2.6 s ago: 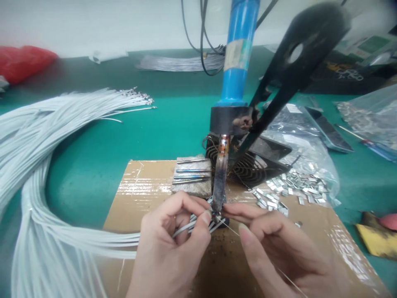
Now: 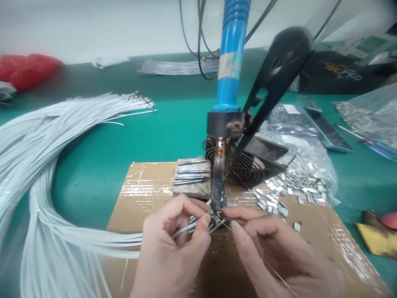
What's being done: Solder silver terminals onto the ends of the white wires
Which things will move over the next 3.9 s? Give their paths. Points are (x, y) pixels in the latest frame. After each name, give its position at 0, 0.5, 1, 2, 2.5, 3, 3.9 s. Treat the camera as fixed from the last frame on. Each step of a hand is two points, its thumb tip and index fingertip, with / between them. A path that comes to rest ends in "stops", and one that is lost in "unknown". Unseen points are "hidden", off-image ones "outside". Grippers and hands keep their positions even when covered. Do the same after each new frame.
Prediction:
thin solder wire: (268, 264) (269, 264) (267, 265) (266, 264) (261, 263) (261, 263) (260, 256)
left hand: (208, 218)/(208, 229) (204, 214)/(208, 228) (212, 219)/(212, 228) (224, 205)/(214, 211) (211, 219)/(209, 231) (207, 216)/(209, 231) (205, 213)/(210, 228)
right hand: (233, 225)/(238, 247) (230, 224)/(236, 245) (229, 222)/(236, 243) (229, 223)/(234, 240) (228, 228)/(234, 245) (228, 227)/(234, 247) (228, 231)/(231, 241)

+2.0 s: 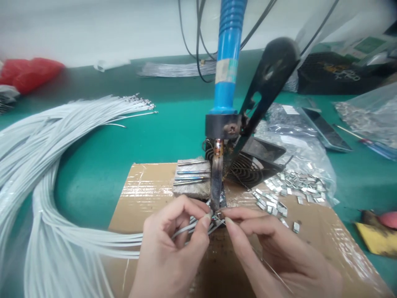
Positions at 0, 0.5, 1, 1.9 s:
thin solder wire: (265, 262) (260, 261) (260, 261) (258, 254)
left hand: (223, 205)/(213, 210) (210, 219)/(209, 230) (207, 216)/(209, 231) (205, 212)/(210, 228)
right hand: (229, 222)/(234, 239) (227, 227)/(233, 244) (227, 226)/(234, 246) (228, 230)/(230, 240)

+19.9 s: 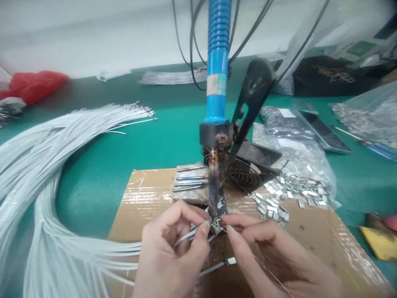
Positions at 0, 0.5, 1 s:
left hand: (213, 226)/(206, 233) (210, 229)/(208, 236) (202, 222)/(204, 235)

